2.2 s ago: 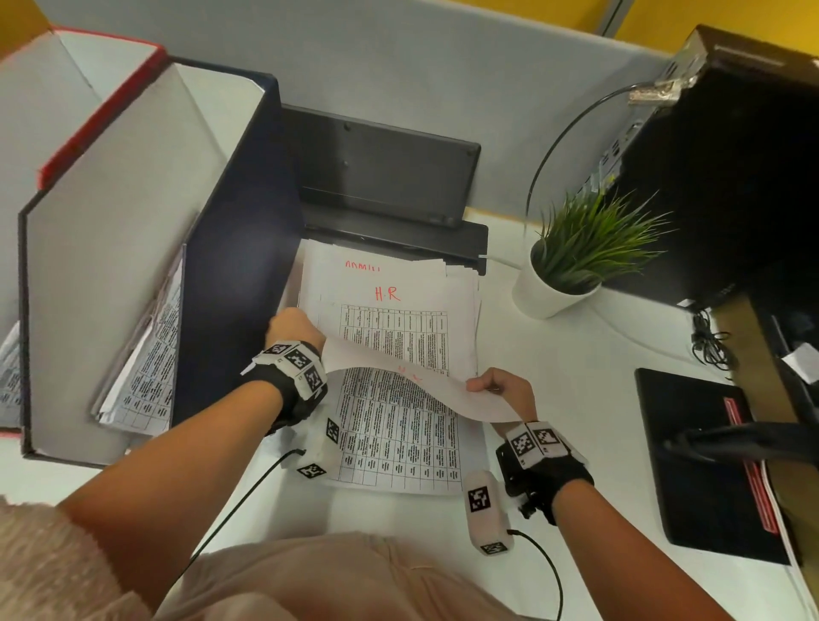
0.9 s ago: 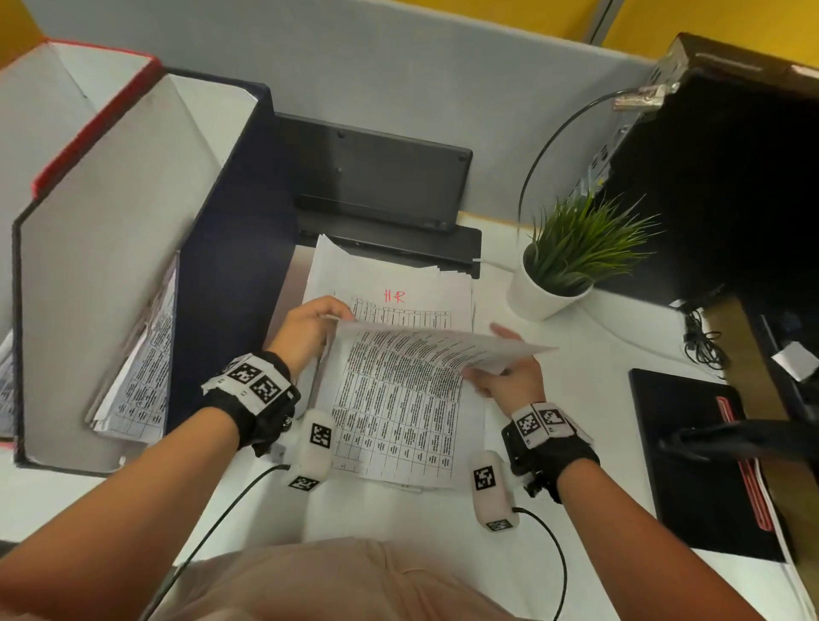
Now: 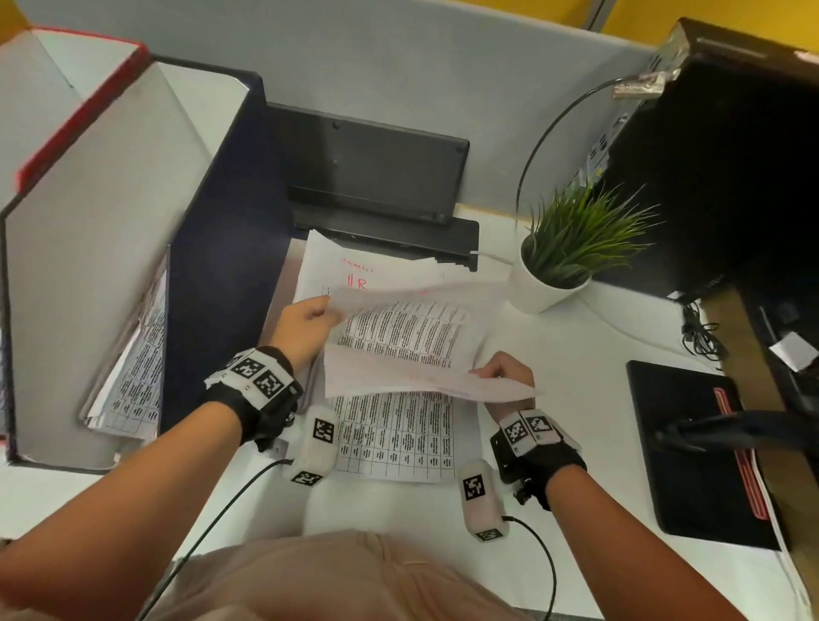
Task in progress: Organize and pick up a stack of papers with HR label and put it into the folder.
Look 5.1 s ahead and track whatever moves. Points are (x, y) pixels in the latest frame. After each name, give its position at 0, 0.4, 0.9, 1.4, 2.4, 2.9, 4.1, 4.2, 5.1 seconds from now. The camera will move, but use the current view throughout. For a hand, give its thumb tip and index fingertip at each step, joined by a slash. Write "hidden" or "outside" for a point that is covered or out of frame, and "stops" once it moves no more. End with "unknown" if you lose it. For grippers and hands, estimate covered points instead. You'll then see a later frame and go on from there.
stack of printed papers labelled HR: (403, 384) (400, 383) (399, 385) (397, 379) (425, 309) (417, 282) outside outside (3, 318)
left hand: (338, 312)/(352, 305) (309, 300)/(314, 286) (322, 314)/(312, 322) (320, 290)/(333, 278) (370, 297)/(372, 268) (358, 261)/(356, 234) outside outside (29, 311)/(18, 281)
right hand: (476, 382)/(483, 376) (461, 374)/(472, 380) (458, 378)/(469, 379) (452, 370)/(484, 380) (479, 310)/(496, 289) (466, 274)/(487, 251) (442, 370)/(466, 339) (440, 384)/(468, 347) (438, 394)/(465, 354)

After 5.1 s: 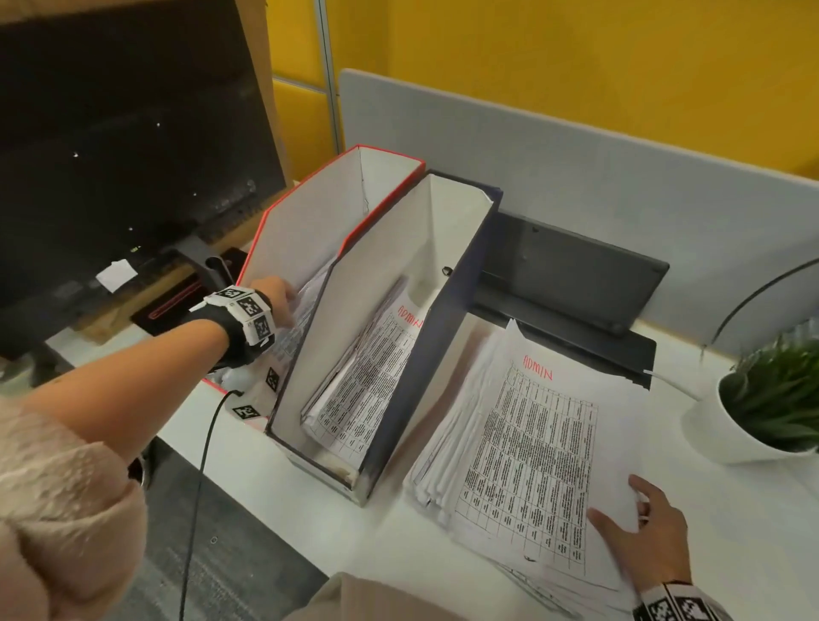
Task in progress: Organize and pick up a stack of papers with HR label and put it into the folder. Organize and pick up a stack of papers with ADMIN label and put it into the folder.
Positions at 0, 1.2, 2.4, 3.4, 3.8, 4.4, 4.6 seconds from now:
stack of printed papers labelled HR: (292, 327) (270, 371) stops
stack of printed papers labelled ADMIN: (537, 461) (537, 461) (547, 490) (550, 476) (550, 489) (550, 491) (549, 476)
left hand: (293, 323)/(291, 300) (500, 393)/(485, 393) (492, 375)/(485, 374) (502, 383)/(519, 389) (492, 364)/(488, 368) (504, 376)/(512, 370) (501, 390)/(516, 398)
right hand: (589, 514)/(626, 481) (584, 522)/(615, 481) (642, 511)/(647, 510) (626, 499)/(649, 496) (633, 512)/(646, 509) (638, 506)/(649, 507) (629, 492)/(659, 494)

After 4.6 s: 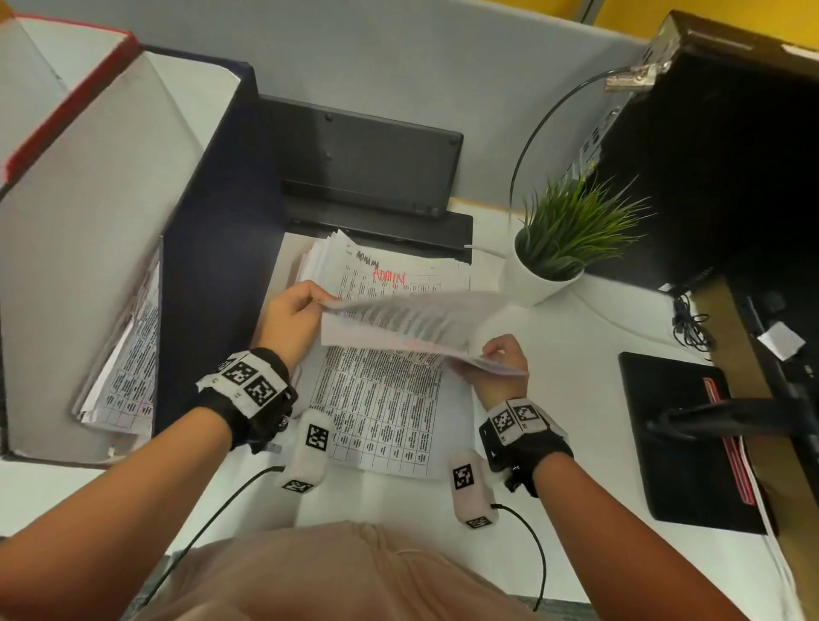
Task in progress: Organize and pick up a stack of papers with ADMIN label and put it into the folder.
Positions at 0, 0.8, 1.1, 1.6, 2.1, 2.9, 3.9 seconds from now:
stack of printed papers labelled ADMIN: (390, 369) (394, 388) (394, 387) (391, 379) (401, 334) (401, 288) (70, 204)
left hand: (321, 305)/(333, 308) (335, 319)/(315, 317) (321, 305)/(332, 301) (321, 322)/(332, 322) (356, 310)/(354, 289) (358, 297)/(349, 274) (19, 218)/outside
right hand: (458, 357)/(479, 349) (470, 376)/(474, 372) (471, 372)/(474, 367) (450, 366)/(475, 332) (461, 316)/(470, 297) (421, 304)/(443, 278) (436, 357)/(464, 324)

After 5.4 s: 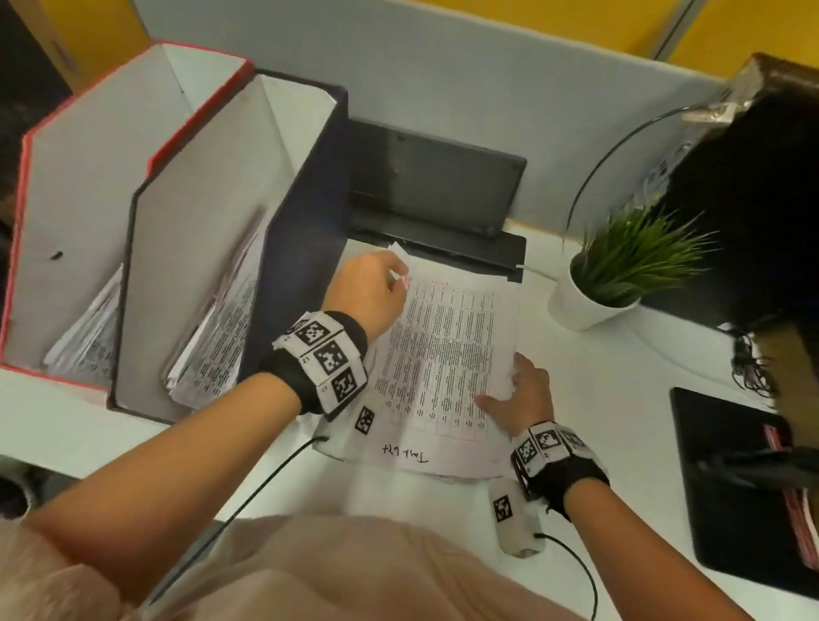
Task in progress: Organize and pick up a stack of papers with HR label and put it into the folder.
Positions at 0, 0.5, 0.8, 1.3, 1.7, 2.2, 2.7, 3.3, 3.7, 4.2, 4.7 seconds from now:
stack of papers labelled HR with black handwriting: (435, 361) (435, 361) (432, 365) (426, 369) (428, 381) (425, 382) (427, 381) (430, 390) (435, 389) (434, 382) (437, 392)
left hand: (397, 275)/(405, 268) (397, 333)/(372, 341) (390, 314)/(377, 326) (383, 307)/(392, 305) (372, 317)/(387, 320) (364, 318)/(368, 321) (384, 305)/(396, 300) (382, 295)/(383, 306) (395, 315)/(391, 300) (383, 323)/(394, 326) (399, 322)/(377, 321)
right hand: (474, 398)/(509, 356) (466, 408)/(508, 363) (468, 411)/(491, 353) (476, 391)/(498, 355) (503, 378)/(509, 374) (509, 393)/(510, 387) (510, 391)/(507, 388) (510, 396)/(508, 388) (508, 396)/(503, 390) (492, 378)/(515, 357) (513, 396)/(513, 389)

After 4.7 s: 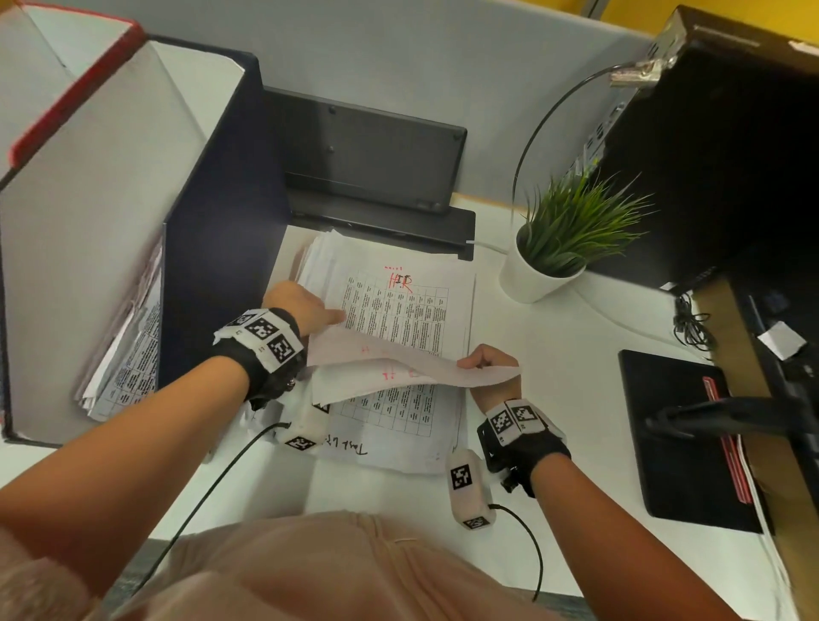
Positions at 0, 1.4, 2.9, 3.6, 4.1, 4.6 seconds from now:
stack of papers labelled HR with black handwriting: (394, 378) (395, 371) (406, 328) (413, 261) (391, 222) (53, 97)
left hand: (344, 311)/(322, 312) (344, 309)/(313, 310) (327, 244)/(360, 279) (352, 258)/(350, 248) (339, 260)/(334, 248) outside
right hand: (467, 374)/(465, 368) (458, 365)/(457, 359) (456, 312)/(465, 306) (449, 276)/(470, 252) (429, 276)/(445, 263) (414, 316)/(432, 283)

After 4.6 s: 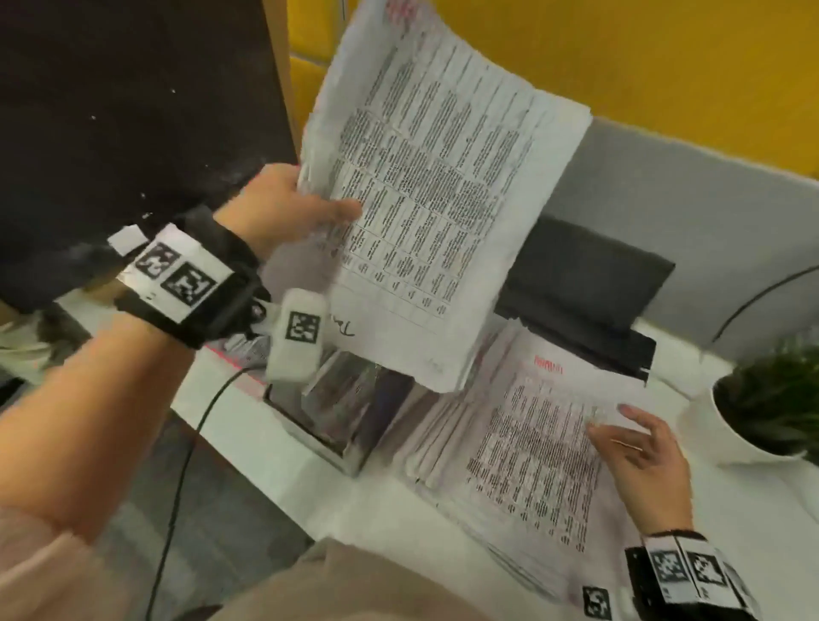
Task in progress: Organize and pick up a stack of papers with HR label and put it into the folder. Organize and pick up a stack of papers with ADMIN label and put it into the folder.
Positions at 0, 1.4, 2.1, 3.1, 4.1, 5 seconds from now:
stack of papers labelled HR with black handwriting: (429, 205) (261, 335) stops
stack of printed papers labelled ADMIN: (540, 455) (540, 455) (540, 455) (566, 476) (577, 466) (566, 481)
left hand: (363, 204)/(349, 193) (317, 206)/(322, 196) (487, 402)/(467, 403) (479, 394)/(492, 400) (496, 371)/(517, 365) (502, 407)/(471, 390)
right hand: (586, 428)/(614, 404) (564, 495)/(605, 461) (559, 499)/(602, 465) (591, 480)/(609, 466) (607, 490)/(628, 489) (623, 506)/(625, 505)

